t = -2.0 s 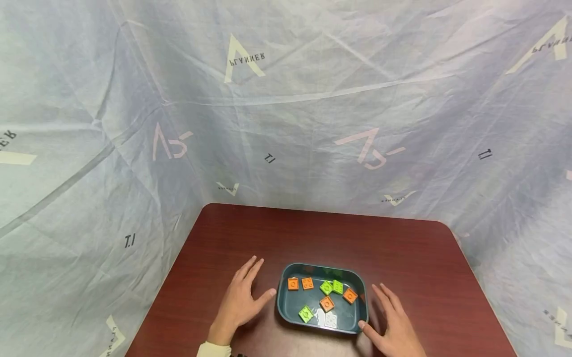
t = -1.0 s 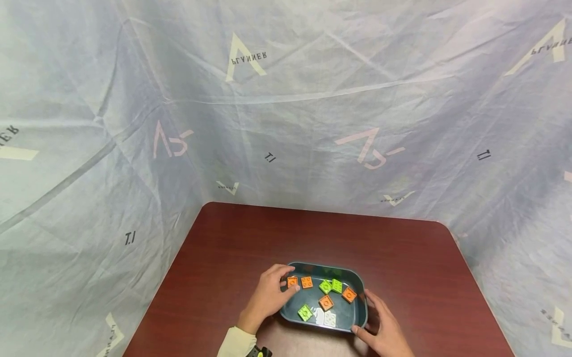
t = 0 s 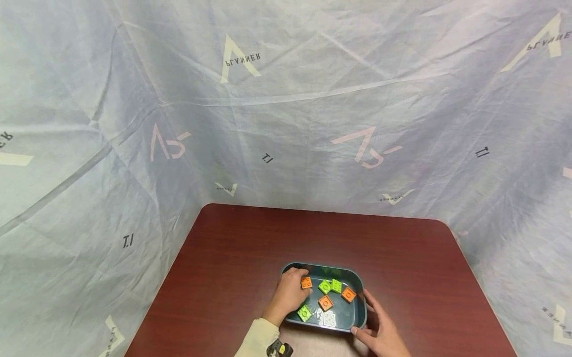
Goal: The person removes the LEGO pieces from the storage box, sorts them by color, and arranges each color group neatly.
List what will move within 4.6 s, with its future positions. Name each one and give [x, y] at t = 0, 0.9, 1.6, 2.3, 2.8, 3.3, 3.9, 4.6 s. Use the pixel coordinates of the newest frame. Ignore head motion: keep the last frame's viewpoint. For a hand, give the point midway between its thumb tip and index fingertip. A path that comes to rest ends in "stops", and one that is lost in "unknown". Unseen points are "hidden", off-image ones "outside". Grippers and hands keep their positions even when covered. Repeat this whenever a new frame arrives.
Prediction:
orange square LEGO piece: [307, 283] [308, 284] [309, 286] [310, 286] [312, 281] [309, 273] [294, 271] [275, 263]
left hand: [311, 283] [313, 285] [313, 288] [316, 288] [318, 282] [313, 276] [300, 272] [279, 265]

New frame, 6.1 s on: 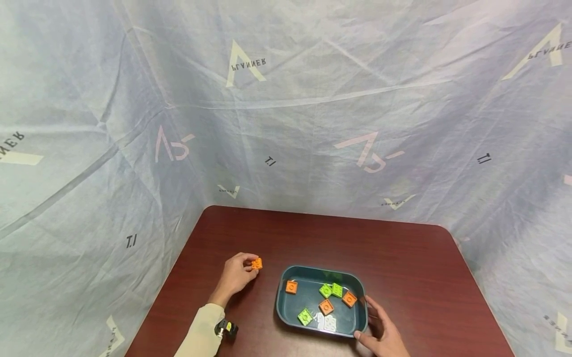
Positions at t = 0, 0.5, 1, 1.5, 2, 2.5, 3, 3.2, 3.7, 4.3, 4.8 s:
orange square LEGO piece: [256, 264] [263, 266] stops
left hand: [259, 266] [265, 267] [268, 268] [268, 269] [268, 268] [270, 261] [287, 269] [295, 277] [307, 289] [312, 313] [313, 319]

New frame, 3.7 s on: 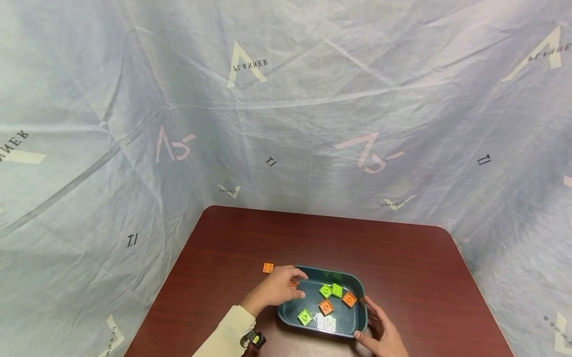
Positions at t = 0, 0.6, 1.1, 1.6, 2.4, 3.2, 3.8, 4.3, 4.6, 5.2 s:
lime green square LEGO piece: [305, 317] [305, 317] [306, 319] [309, 320] [311, 321] [311, 309] [309, 300] [304, 290] [296, 282] [277, 273]
left hand: [307, 289] [312, 313] [312, 319] [310, 323] [311, 323] [315, 314] [315, 307] [311, 295] [303, 283] [282, 275]

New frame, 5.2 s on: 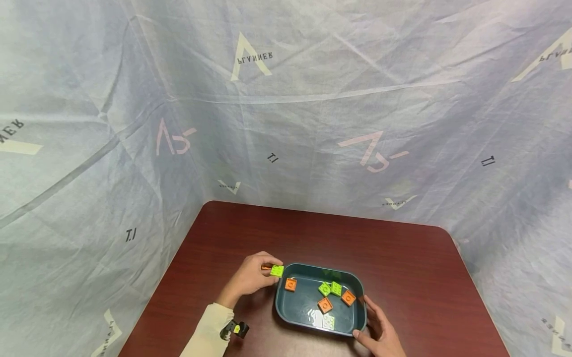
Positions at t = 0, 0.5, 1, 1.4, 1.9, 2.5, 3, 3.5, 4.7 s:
lime green square LEGO piece: [277, 271] [270, 270] [264, 274] [263, 280] stops
left hand: [282, 273] [273, 273] [266, 276] [265, 283] [265, 285] [265, 286] [267, 283] [276, 273] [299, 279]

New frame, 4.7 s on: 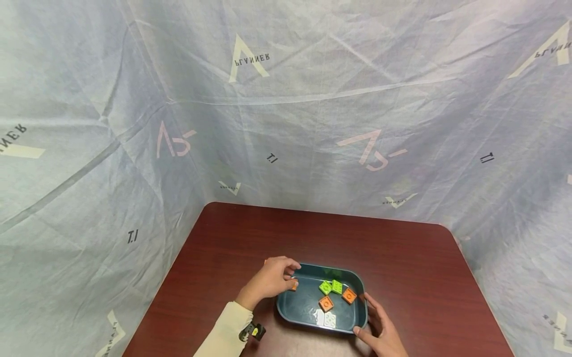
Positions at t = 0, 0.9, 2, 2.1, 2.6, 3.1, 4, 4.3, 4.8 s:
orange square LEGO piece: [294, 285] hidden [303, 286] [304, 286] [307, 288] [307, 289] [310, 289] [311, 283] [313, 283]
left hand: [299, 278] [303, 276] [308, 283] [308, 283] [309, 284] [312, 289] [316, 292] [316, 289] [317, 287]

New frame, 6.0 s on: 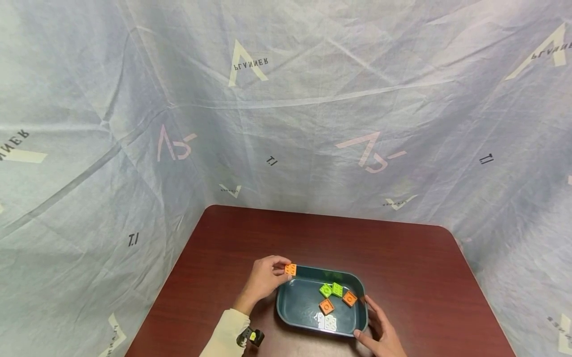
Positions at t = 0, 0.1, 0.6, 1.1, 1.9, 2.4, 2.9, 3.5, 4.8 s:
orange square LEGO piece: [290, 270] [286, 268] [269, 262] [259, 262] stops
left hand: [292, 271] [288, 270] [269, 264] [259, 263] [257, 265] [257, 266] [257, 265] [258, 261] [304, 272]

